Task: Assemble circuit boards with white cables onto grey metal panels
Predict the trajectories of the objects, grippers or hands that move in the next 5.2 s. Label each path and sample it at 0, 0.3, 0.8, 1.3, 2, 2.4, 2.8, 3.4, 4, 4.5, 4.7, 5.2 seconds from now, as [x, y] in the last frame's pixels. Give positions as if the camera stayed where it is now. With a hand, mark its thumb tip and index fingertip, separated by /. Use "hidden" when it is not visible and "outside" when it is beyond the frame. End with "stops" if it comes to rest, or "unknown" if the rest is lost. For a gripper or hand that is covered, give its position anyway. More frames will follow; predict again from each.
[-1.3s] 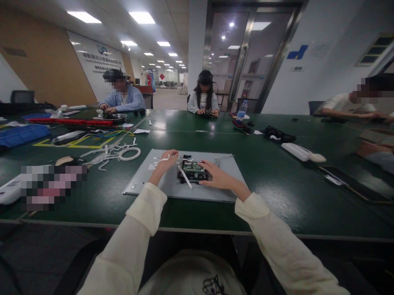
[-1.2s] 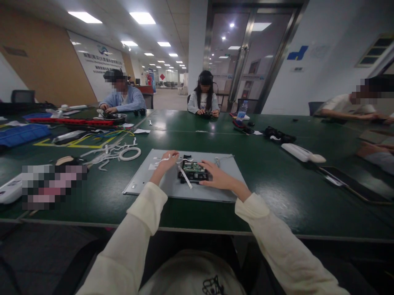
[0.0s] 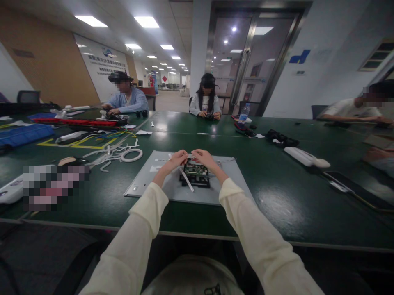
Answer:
left hand: [189, 155]/[187, 158] [185, 159]/[184, 162] [182, 161]/[183, 163] [181, 161]/[182, 163] [182, 162]/[184, 162] [181, 163]/[182, 162] [180, 163]/[181, 161] [181, 163]/[179, 161] [180, 162]/[178, 161] [173, 163]/[173, 161] [171, 162]/[172, 161] [180, 161]/[180, 165]
right hand: [193, 153]/[191, 154] [193, 159]/[191, 158] [191, 162]/[188, 161] [192, 162]/[189, 162] [192, 162]/[190, 161] [191, 163]/[189, 161] [191, 162]/[189, 161] [190, 163]/[189, 161] [191, 163]/[189, 161] [197, 160]/[192, 158] [193, 168]/[188, 162] [191, 190]/[188, 190]

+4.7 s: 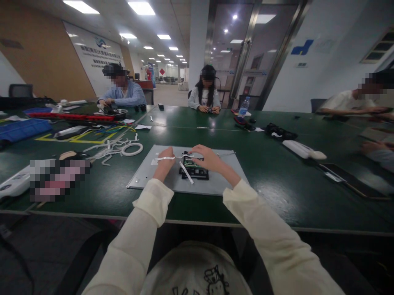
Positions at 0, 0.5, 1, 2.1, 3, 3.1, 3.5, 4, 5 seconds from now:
white ribbon cable: [165, 158] [166, 158] [166, 157] [163, 158] [167, 166] [167, 167] [166, 165] [164, 162] [185, 167]
white ribbon cable: [187, 173] [186, 172] [184, 167] [185, 171] [185, 172] [186, 173] [186, 174] [186, 177] [188, 181]
left hand: [172, 155]/[173, 154] [182, 154]/[181, 158] [183, 154]/[182, 161] [185, 163]/[184, 162] [183, 163]/[184, 165] [183, 164]/[184, 165] [182, 164]/[183, 163] [181, 165]/[182, 163] [195, 157]/[195, 157]
right hand: [194, 160]/[189, 155] [193, 181]/[190, 181] [193, 174]/[190, 174] [191, 180]/[188, 179] [190, 186]/[188, 186] [190, 186]/[188, 186] [191, 187]/[189, 187] [192, 184]/[190, 185] [201, 160]/[198, 159]

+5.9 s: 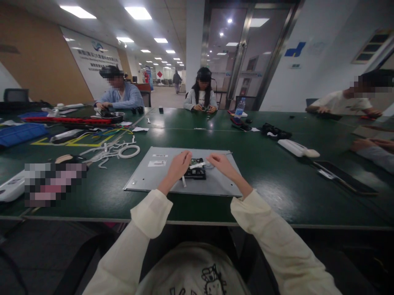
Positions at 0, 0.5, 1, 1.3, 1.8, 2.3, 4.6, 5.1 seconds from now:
white ribbon cable: [197, 166] [204, 170] [203, 175] [203, 175] [203, 175] [203, 175] [200, 178] hidden
left hand: [191, 154]/[192, 159] [199, 171]/[201, 167] [198, 176]/[199, 171] [198, 177]/[199, 172] [197, 176]/[198, 172] [197, 180]/[199, 174] [184, 183]/[192, 172] [167, 156]/[167, 152]
right hand: [207, 158]/[214, 164] [206, 168]/[212, 171] [206, 171]/[212, 174] [206, 173]/[211, 175] [208, 170]/[211, 172] [206, 172]/[210, 173] [209, 164]/[206, 159] [179, 199]/[170, 183]

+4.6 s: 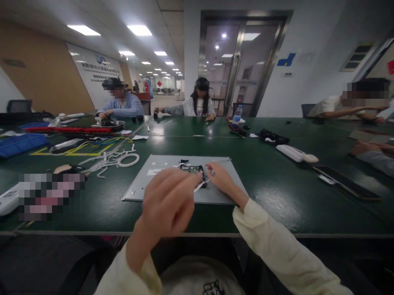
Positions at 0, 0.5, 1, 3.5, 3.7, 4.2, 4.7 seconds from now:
green circuit board in black housing: [195, 174] [195, 174] [195, 174] hidden [263, 163] stops
grey metal panel: [185, 179] [185, 179] [185, 179] hidden [267, 168] stops
left hand: [183, 192]/[191, 181] [166, 164]/[166, 160] [167, 166]/[165, 161] [169, 166]/[170, 165] stops
right hand: [209, 172]/[205, 166] [179, 208]/[169, 192] [177, 204]/[169, 190] unknown

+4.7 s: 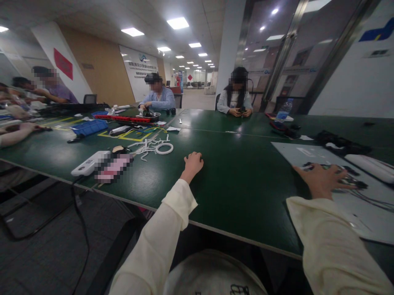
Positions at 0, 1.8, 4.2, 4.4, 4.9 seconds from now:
green circuit board in black housing: [332, 176] [334, 176] hidden [344, 140] [248, 156]
white ribbon cable: hidden hidden hidden [337, 157] [253, 168]

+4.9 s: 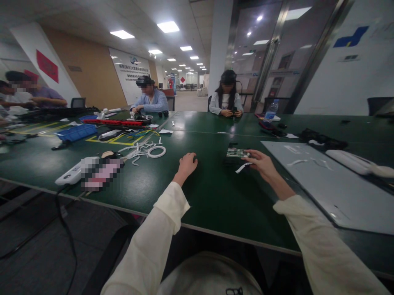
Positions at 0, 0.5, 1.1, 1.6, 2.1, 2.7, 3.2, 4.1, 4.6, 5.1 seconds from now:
green circuit board in black housing: [236, 156] [209, 164] [207, 165] [203, 164] stops
white ribbon cable: [243, 167] [214, 179] [214, 178] [212, 176] [211, 176] [218, 167] [218, 166] [220, 167] [214, 170] [213, 172]
left hand: [197, 160]/[197, 156] [207, 161]/[208, 156] [206, 165]/[206, 161] [204, 164]/[202, 160] [203, 163]/[202, 158] [217, 165]/[218, 170] [217, 173]/[218, 176] [219, 174]/[215, 178] [212, 170]/[206, 178] [212, 174]/[206, 181]
right hand: [246, 159]/[246, 151] [217, 171]/[213, 162] [221, 168]/[218, 161] [220, 174]/[214, 168] [214, 178]/[210, 177] [223, 167]/[217, 164] [223, 167]/[216, 165] [224, 162]/[222, 164] [217, 168]/[216, 169] [216, 169]/[215, 171]

